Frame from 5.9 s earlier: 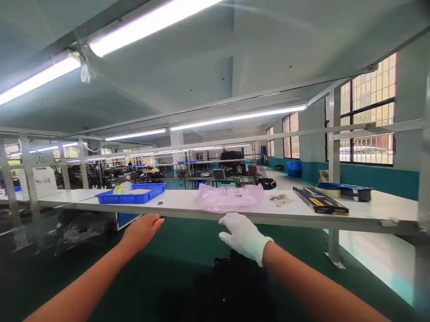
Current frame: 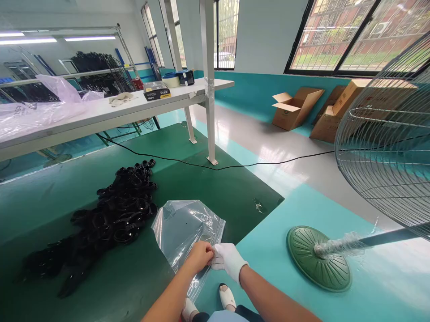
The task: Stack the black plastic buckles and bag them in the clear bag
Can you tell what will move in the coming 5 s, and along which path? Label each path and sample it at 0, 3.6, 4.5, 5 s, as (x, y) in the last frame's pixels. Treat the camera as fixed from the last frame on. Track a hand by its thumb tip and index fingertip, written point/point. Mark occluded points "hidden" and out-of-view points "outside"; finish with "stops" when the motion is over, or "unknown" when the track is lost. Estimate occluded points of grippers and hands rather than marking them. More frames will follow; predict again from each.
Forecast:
clear plastic bag: (187, 234) (190, 256) (180, 236) (180, 245)
left hand: (210, 255)/(214, 257) (180, 212)/(177, 219) (166, 265)/(163, 232) (141, 222)/(145, 227)
right hand: (211, 246)/(213, 250) (206, 259)/(213, 265) (211, 200)/(213, 207) (223, 205)/(225, 211)

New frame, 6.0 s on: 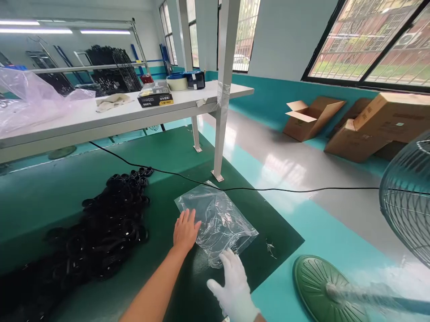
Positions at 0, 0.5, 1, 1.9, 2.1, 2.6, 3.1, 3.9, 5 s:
clear plastic bag: (216, 222) (222, 231) (215, 228) stops
stack of black plastic buckles: hidden hidden hidden hidden hidden (123, 303) (139, 298) (142, 301) (142, 300)
left hand: (199, 221)/(193, 211) (201, 223)/(197, 210) (136, 304)/(143, 290) (73, 305)/(89, 285) (80, 299)/(91, 290) outside (134, 320)/(135, 314) (126, 307)/(142, 282) (130, 309)/(133, 309)
right hand: (216, 273)/(220, 255) (222, 289)/(217, 281) unknown

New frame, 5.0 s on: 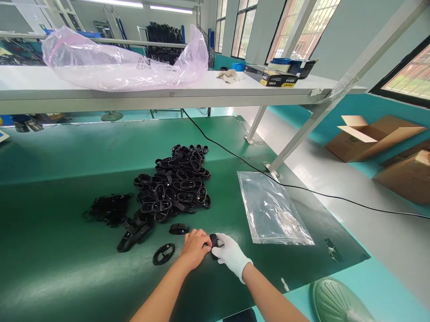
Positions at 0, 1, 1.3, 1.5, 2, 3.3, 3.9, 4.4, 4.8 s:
stack of black plastic buckles: (214, 245) (211, 247) (211, 248) (212, 248) (210, 248) (210, 247) (208, 249) stops
black oval plastic buckle: (179, 229) (179, 229) (179, 229) (179, 229) (179, 229) (195, 251) (201, 251) hidden hidden
left hand: (209, 247)/(211, 249) (208, 265)/(206, 235) (209, 264)/(207, 235) (209, 266)/(206, 235) (209, 266)/(207, 235) (197, 267)/(195, 236) (203, 270)/(201, 238) (201, 268)/(199, 239) (199, 260)/(201, 258)
right hand: (213, 250)/(213, 235) (215, 250)/(212, 236) (215, 249)/(210, 237) (215, 246)/(209, 238) (210, 250)/(208, 243) (210, 251)/(210, 242) (211, 251)/(209, 243) (202, 254)/(209, 242) (203, 256)/(209, 244)

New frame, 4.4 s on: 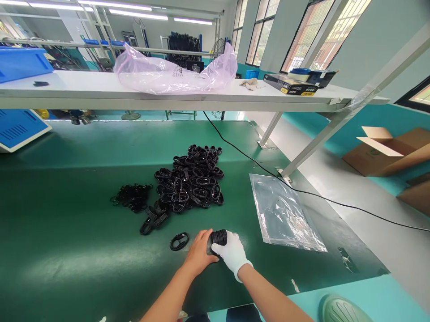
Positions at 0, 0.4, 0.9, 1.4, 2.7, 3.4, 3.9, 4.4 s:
black oval plastic buckle: (179, 241) (179, 241) (179, 241) (182, 241) (207, 247) (187, 248) (201, 248) (200, 250)
left hand: (213, 257)/(212, 230) (211, 249)/(213, 248) (209, 246)/(211, 245) (181, 254)/(189, 233) (207, 257)/(205, 230) (174, 248)/(185, 238) (198, 263)/(201, 234) (203, 264)/(203, 235)

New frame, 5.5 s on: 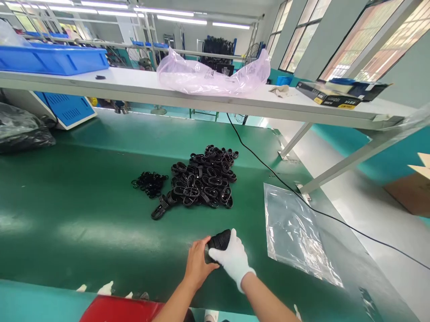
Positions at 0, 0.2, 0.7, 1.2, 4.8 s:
clear plastic bag: (297, 234) (297, 234) (297, 234) (297, 234) (301, 244)
stack of black plastic buckles: (219, 244) (217, 242) (218, 238) (288, 285) (303, 214)
left hand: (213, 263)/(210, 237) (210, 260)/(209, 238) (211, 253)/(210, 234) (272, 247)/(271, 231) (262, 228)/(270, 219)
right hand: (217, 246)/(235, 229) (213, 252)/(233, 228) (213, 243)/(232, 227) (283, 289)/(299, 280) (282, 225)/(275, 217)

